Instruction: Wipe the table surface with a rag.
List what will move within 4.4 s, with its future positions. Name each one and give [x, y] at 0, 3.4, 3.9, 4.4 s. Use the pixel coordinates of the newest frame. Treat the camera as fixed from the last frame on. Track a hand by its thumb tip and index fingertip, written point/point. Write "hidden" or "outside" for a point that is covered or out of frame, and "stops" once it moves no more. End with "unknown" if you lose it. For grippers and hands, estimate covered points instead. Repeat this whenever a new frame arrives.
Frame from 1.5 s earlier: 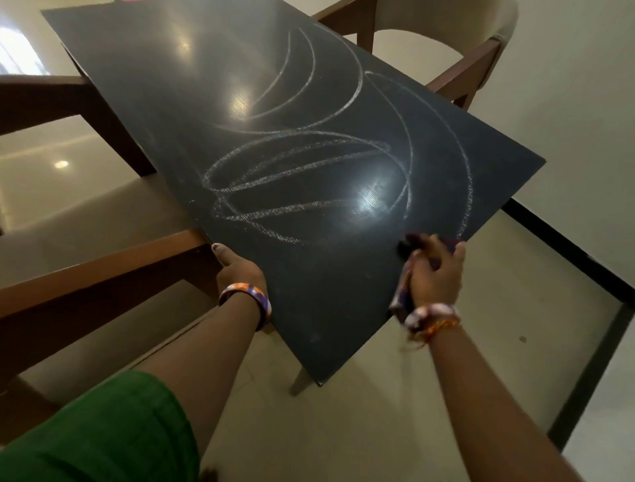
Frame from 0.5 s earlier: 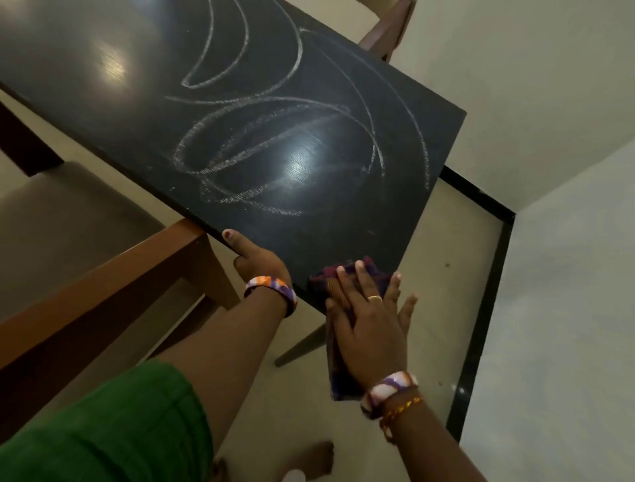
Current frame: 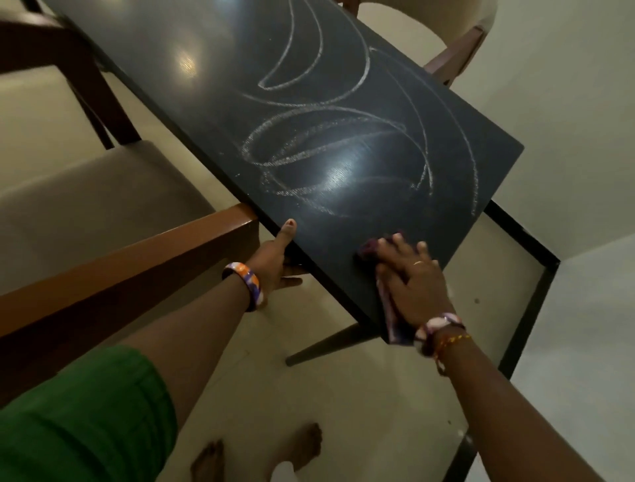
purple checked rag: [394, 286] hidden [404, 237] [392, 220]

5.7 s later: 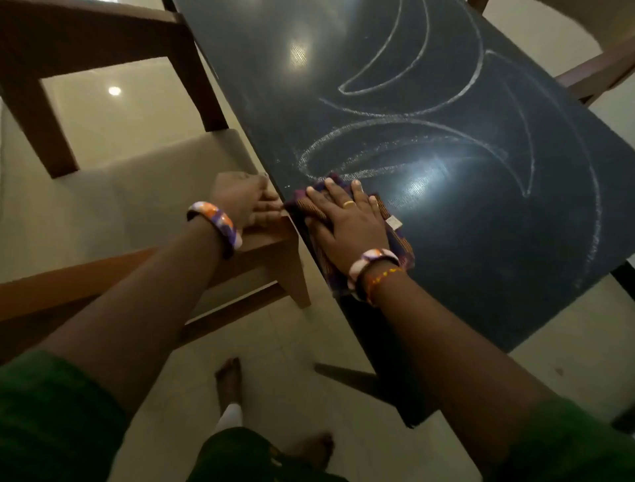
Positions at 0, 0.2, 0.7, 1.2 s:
purple checked rag: [345, 231] [345, 272] [303, 224] [248, 97]
left hand: [264, 168]/[271, 181] [246, 127]/[255, 141] [233, 119]/[249, 134] [181, 80]/[214, 106]
right hand: [310, 223]/[310, 191] [305, 251]/[309, 214] [275, 212]/[278, 176] [217, 79]/[219, 49]

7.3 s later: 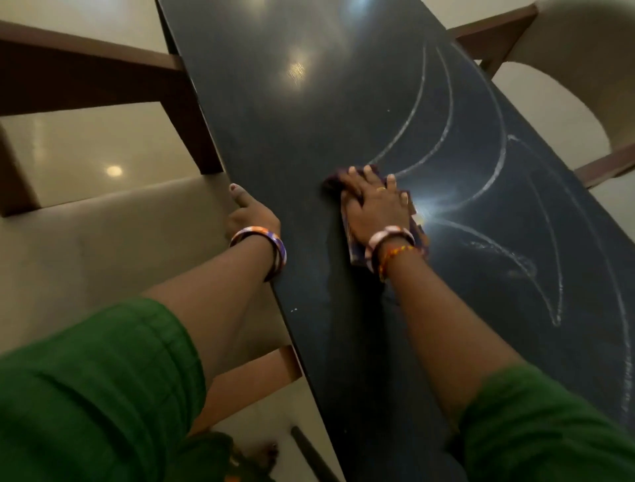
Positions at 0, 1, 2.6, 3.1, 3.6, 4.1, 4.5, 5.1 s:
purple checked rag: [375, 214] [376, 264] [343, 167] [410, 274] [517, 446] [548, 426] [562, 446] [566, 390]
left hand: [241, 191]/[253, 205] [232, 183]/[268, 219] [232, 183]/[267, 213] unknown
right hand: [346, 189]/[350, 163] [342, 236]/[358, 200] [317, 140]/[339, 124] unknown

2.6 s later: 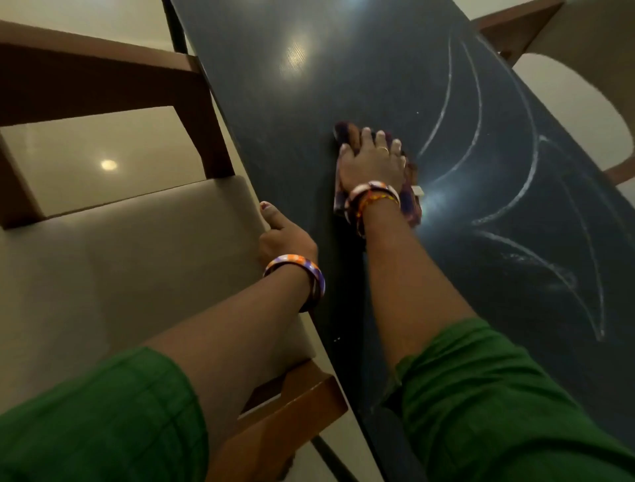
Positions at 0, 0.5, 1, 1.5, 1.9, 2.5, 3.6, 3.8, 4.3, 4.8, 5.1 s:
purple checked rag: [373, 177] [450, 294] [572, 480] [593, 451] [610, 472] [612, 413] outside [596, 391] outside outside [618, 381]

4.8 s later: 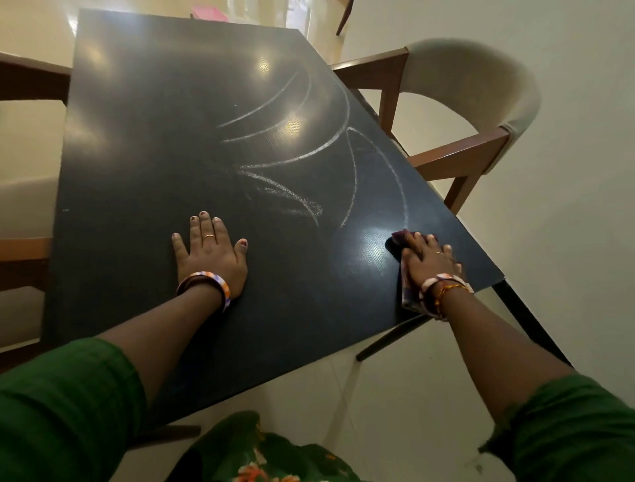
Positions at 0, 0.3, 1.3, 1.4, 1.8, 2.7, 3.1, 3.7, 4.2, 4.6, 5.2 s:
purple checked rag: [422, 270] [336, 281] [406, 293] [429, 296] [343, 324] [485, 292] [458, 273] [454, 254] [434, 249] [389, 271] [451, 269]
left hand: [239, 236]/[211, 212] [239, 237]/[212, 214] [237, 240]/[211, 215] [237, 239]/[211, 215] [233, 241]/[210, 218] [330, 269]/[287, 257] [328, 268]/[285, 257] [325, 266]/[284, 256] [324, 267]/[285, 257] stops
right hand: [408, 246]/[416, 230] [301, 263]/[304, 233] [391, 274]/[397, 249] [413, 274]/[421, 252] [309, 304]/[309, 268] [471, 272]/[471, 250] [436, 249]/[434, 224] [427, 237]/[418, 216] [408, 237]/[397, 215] [359, 265]/[346, 239] [428, 254]/[427, 230]

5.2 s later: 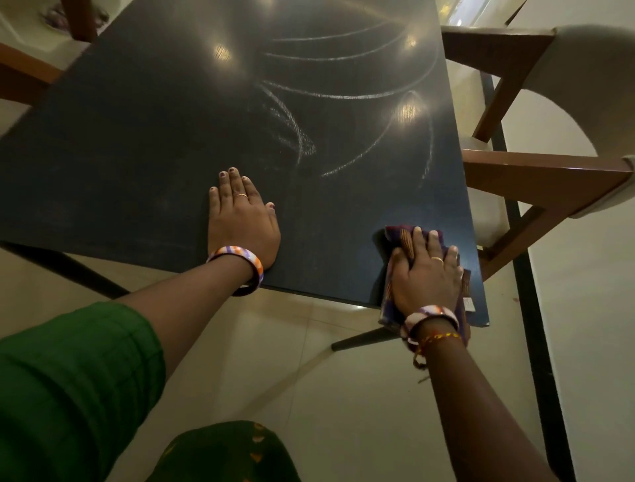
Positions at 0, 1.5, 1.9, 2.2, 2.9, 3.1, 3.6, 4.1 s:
purple checked rag: [423, 280] [336, 238] [365, 203] [257, 179] [280, 169] [359, 190] [333, 178] [272, 161]
left hand: [266, 201]/[239, 172] [257, 202]/[246, 170] [188, 123]/[188, 101] [192, 112]/[192, 88] [193, 100]/[188, 101] [195, 117]/[187, 102] [199, 125]/[182, 104] [198, 123]/[188, 92]
right hand: [403, 249]/[421, 224] [295, 208]/[310, 180] [343, 170]/[365, 155] [228, 147]/[245, 122] [266, 141]/[281, 120] [342, 155]/[362, 142] [312, 146]/[329, 128] [256, 136]/[267, 112]

